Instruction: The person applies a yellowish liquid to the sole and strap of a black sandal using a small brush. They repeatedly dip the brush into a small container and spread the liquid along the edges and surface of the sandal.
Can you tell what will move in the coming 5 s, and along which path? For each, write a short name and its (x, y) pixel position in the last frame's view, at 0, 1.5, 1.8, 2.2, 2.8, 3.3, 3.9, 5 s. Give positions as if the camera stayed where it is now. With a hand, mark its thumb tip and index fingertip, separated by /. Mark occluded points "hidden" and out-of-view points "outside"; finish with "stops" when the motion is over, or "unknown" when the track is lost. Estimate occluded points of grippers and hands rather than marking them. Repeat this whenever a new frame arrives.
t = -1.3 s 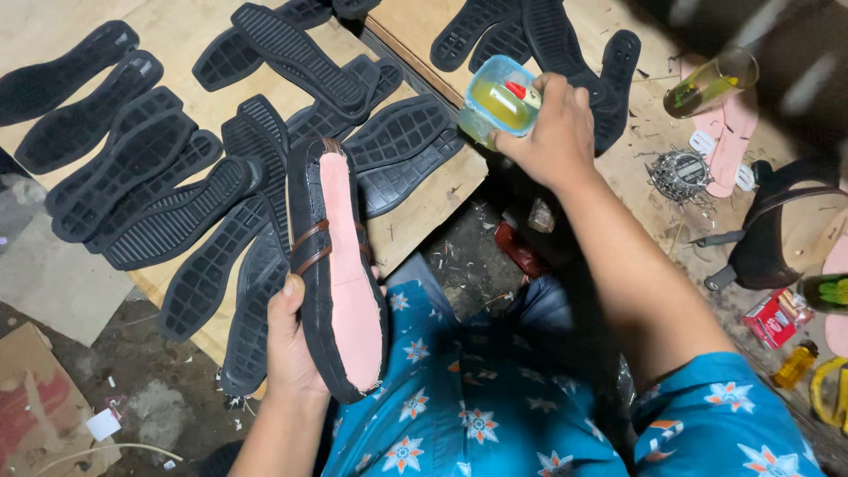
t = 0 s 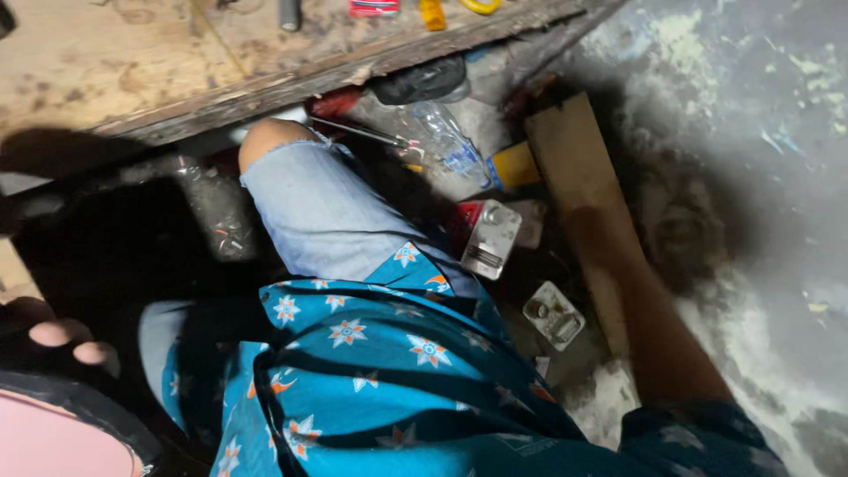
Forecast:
black sandal with pink underside and brown-edged straps: (66, 431) (229, 416) (225, 418) outside outside (196, 422) (229, 346) (198, 424)
rectangular metal tin can: hidden (417, 262) (138, 361) outside outside outside outside outside
left hand: outside/(23, 282) (189, 439)/(186, 392) (207, 424)/(142, 415) outside outside outside outside outside/(183, 473)
right hand: (568, 229)/(567, 223) (227, 291)/(215, 257) outside outside outside (188, 421)/(151, 379) (185, 349)/(166, 318) (156, 371)/(161, 355)

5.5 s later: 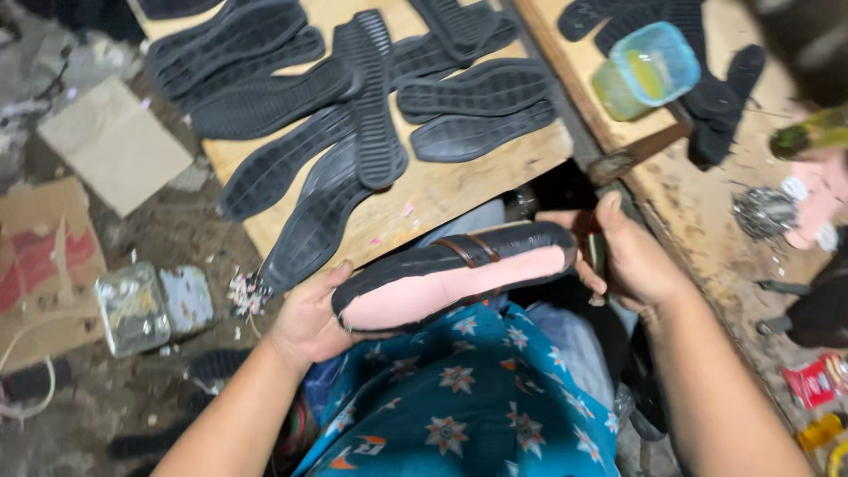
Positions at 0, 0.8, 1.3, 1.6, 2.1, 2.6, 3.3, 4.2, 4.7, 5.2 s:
black sandal with pink underside and brown-edged straps: (454, 276) (451, 232) (455, 210) (464, 199) (533, 186) (565, 181) (554, 192) (545, 202) (539, 195) (538, 194)
small cream brush with red tip: hidden (742, 44) (712, 26) (773, 38) (745, 111) (725, 179) (715, 204) (697, 219) (684, 225) (676, 228)
left hand: (345, 257)/(400, 266) (401, 212)/(468, 228) (401, 186)/(469, 208) (413, 167)/(481, 194) (496, 150)/(543, 166) (544, 161)/(555, 150) (541, 186)/(533, 157) (532, 192)/(527, 168) (522, 181)/(522, 159) (524, 177)/(524, 162)
right hand: (615, 191)/(536, 224) (727, 44)/(733, 42) (701, 20)/(715, 19) (764, 32)/(767, 35) (773, 78)/(729, 102) (690, 177)/(709, 152) (677, 208)/(694, 187) (657, 222)/(681, 199) (641, 227)/(664, 203) (634, 230)/(663, 208)

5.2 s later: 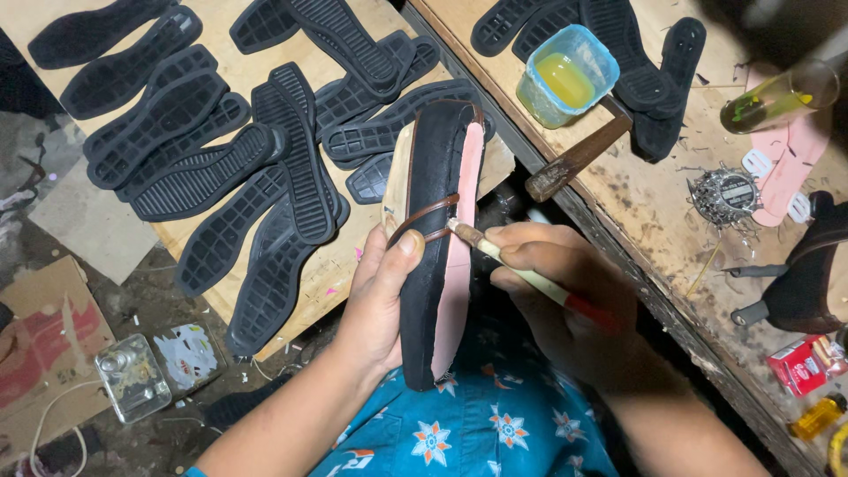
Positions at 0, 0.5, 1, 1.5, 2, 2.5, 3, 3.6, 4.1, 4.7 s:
black sandal with pink underside and brown-edged straps: (435, 242) (432, 240) (435, 244) (428, 197) (362, 238) (400, 248) (399, 240) (397, 236) (396, 228) (386, 217)
small cream brush with red tip: (531, 276) (520, 291) (535, 266) (302, 331) (331, 291) (485, 266) (480, 260) (472, 261) stops
left hand: (411, 235)/(424, 211) (410, 234)/(422, 211) (413, 237)/(425, 214) (400, 236)/(429, 235) (335, 251)/(381, 231) (362, 249)/(393, 215) (369, 240)/(383, 204) (361, 230)/(385, 202) (356, 218)/(385, 203) (364, 217)/(371, 191)
right hand: (500, 279)/(515, 260) (481, 296)/(500, 273) (486, 262)/(494, 245) (310, 311)/(260, 300) (323, 296)/(273, 272) (454, 259)/(459, 240) (447, 257)/(453, 235) (436, 262)/(443, 239) (431, 262)/(436, 235) (431, 261)/(434, 237)

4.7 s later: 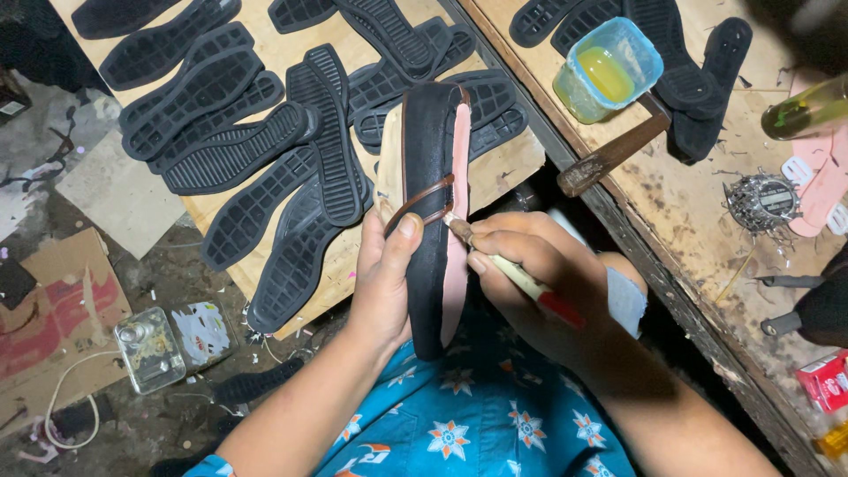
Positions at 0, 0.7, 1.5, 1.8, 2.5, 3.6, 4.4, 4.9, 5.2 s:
black sandal with pink underside and brown-edged straps: (428, 219) (441, 198) (452, 185) (452, 183) (452, 181) (448, 194) (484, 161) (498, 159) (496, 157)
small cream brush with red tip: (515, 273) (561, 226) (566, 235) (565, 242) (557, 244) (655, 38) (697, 104) (636, 189) (635, 188)
left hand: (409, 218)/(413, 193) (416, 194)/(425, 168) (437, 188)/(429, 156) (438, 190)/(423, 156) (439, 181)/(430, 155) (412, 179)/(441, 163) (453, 142)/(485, 140) (477, 152)/(484, 131) (480, 154)/(478, 125)
right hand: (477, 265)/(484, 242) (514, 228)/(521, 205) (519, 231)/(532, 209) (516, 241)/(529, 215) (512, 246)/(525, 221) (638, 47)/(659, 33) (711, 85)/(684, 96) (612, 184)/(616, 171) (614, 186)/(617, 169)

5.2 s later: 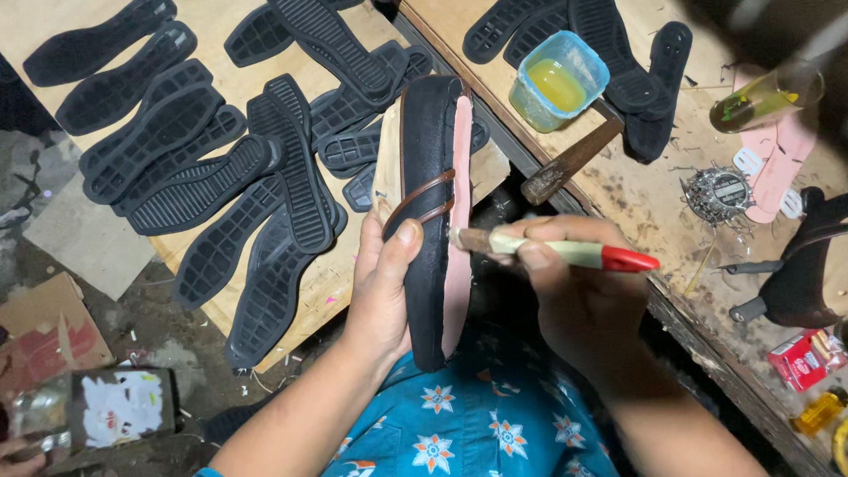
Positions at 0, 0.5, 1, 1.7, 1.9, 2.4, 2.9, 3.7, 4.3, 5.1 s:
small cream brush with red tip: (555, 250) (546, 252) (553, 267) (534, 244) (532, 248) (529, 266) (522, 288) (536, 324) (540, 282) (527, 303)
left hand: (408, 224)/(411, 186) (413, 229)/(403, 192) (410, 225)/(403, 185) (416, 231)/(402, 196) (412, 228)/(404, 194) (410, 229)/(402, 199) (403, 224)/(399, 202) (411, 234)/(407, 196) (417, 240)/(410, 199) (408, 235)/(405, 209)
right hand: (536, 249)/(537, 233) (525, 255)/(536, 233) (529, 266)/(539, 246) (509, 249)/(521, 225) (509, 250)/(519, 230) (503, 270)/(514, 249) (490, 290)/(503, 271) (480, 309)/(487, 291) (491, 272)/(502, 249) (478, 302)/(486, 271)

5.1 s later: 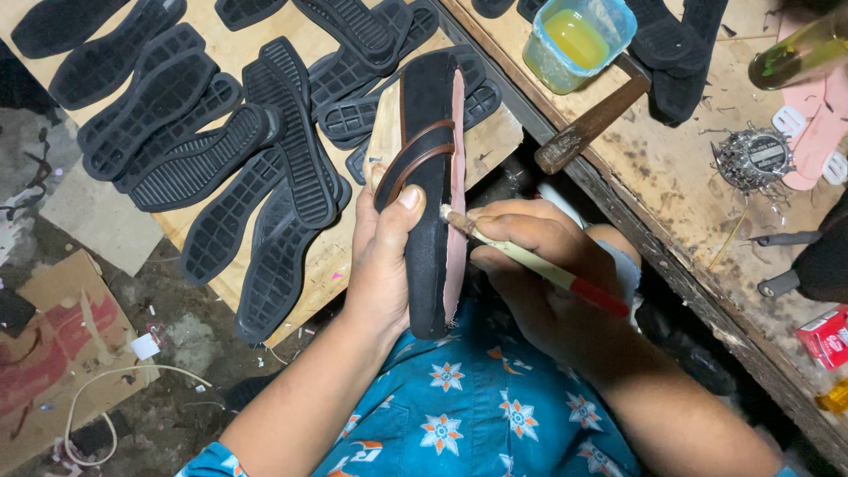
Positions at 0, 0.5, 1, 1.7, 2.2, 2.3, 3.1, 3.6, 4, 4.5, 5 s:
black sandal with pink underside and brown-edged straps: (424, 191) (421, 191) (418, 191) (422, 185) (419, 183) (419, 183) (426, 182) (425, 178) (461, 193) (480, 235) (472, 221)
small cream brush with red tip: (535, 262) (529, 282) (538, 311) (532, 282) (531, 310) (536, 315) (538, 287) (536, 309) (622, 248) (672, 126) (660, 134)
left hand: (409, 194)/(407, 168) (404, 187)/(408, 162) (394, 177)/(419, 166) (403, 172)/(420, 155) (400, 165)/(422, 155) (400, 168)/(418, 156) (411, 162)/(427, 153) (405, 159)/(429, 152) (425, 173)/(453, 136) (511, 286)/(515, 212) (494, 285)/(487, 242)
right hand: (482, 263)/(491, 228) (475, 274)/(484, 244) (477, 301)/(474, 274) (481, 275)/(486, 250) (480, 301)/(476, 267) (482, 314)/(474, 283) (487, 281)/(489, 253) (477, 306)/(475, 266) (571, 244)/(578, 223) (705, 139)/(666, 100) (690, 138)/(647, 107)

